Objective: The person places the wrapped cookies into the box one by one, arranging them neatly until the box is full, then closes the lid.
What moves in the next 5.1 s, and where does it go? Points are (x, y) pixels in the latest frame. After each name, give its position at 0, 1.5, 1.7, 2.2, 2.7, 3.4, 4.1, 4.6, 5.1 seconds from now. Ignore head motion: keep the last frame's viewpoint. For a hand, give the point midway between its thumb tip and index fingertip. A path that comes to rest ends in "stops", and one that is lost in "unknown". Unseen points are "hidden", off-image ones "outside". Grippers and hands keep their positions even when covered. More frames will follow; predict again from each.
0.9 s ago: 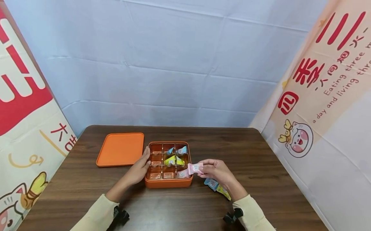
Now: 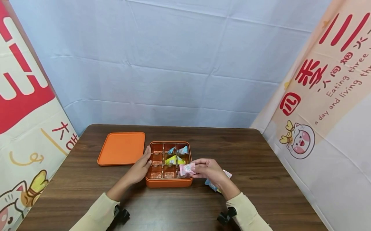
pink wrapped cookie: (187, 169) (178, 168) (178, 168) (175, 168) (173, 169) (172, 170) stops
right hand: (195, 167) (187, 165) (186, 165) (183, 165) (181, 166) stops

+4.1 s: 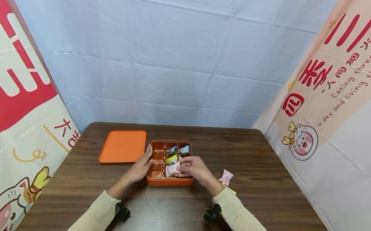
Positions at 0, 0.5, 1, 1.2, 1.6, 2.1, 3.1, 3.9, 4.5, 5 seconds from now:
right hand: (181, 166) (180, 167) (181, 166) (181, 166) (183, 164) (193, 158) (208, 157) (221, 159) (226, 162) (231, 170)

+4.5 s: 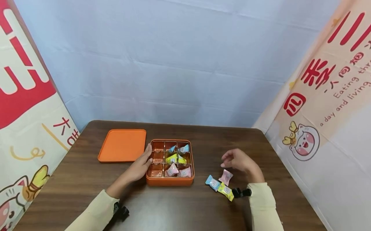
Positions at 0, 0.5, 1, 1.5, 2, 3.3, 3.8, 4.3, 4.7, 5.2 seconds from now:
pink wrapped cookie: (225, 177) (225, 177) (225, 177) (225, 176) (225, 175) (223, 165) (219, 164) (214, 163) (210, 162) (206, 164)
right hand: (226, 162) (231, 170) (229, 172) (229, 173) (230, 171) (231, 164) (228, 163) (224, 162) (219, 161) (215, 162)

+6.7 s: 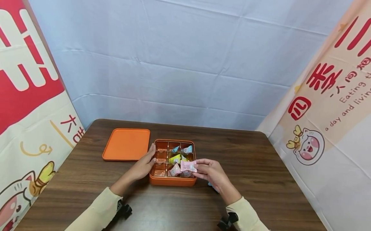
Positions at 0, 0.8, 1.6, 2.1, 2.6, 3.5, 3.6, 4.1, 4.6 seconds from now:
pink wrapped cookie: (188, 166) (176, 168) (172, 168) (168, 168) (165, 168) (162, 167) (162, 167) (161, 169) (160, 171)
right hand: (198, 164) (186, 165) (182, 165) (178, 164) (173, 165) (170, 164) (169, 164) (169, 165) (174, 164)

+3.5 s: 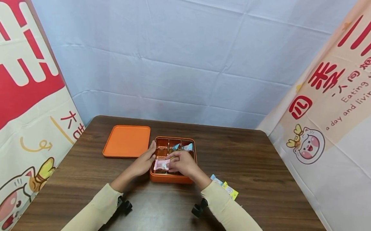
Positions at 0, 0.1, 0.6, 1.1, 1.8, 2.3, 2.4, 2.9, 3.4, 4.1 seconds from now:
right hand: (170, 162) (170, 161) (170, 163) (175, 162) (183, 163) (188, 164) (189, 164) (196, 167) (199, 170) (207, 174)

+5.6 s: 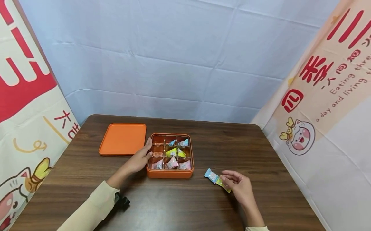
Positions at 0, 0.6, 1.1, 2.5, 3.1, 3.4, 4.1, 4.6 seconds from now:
right hand: (226, 175) (229, 177) (228, 179) (231, 177) stops

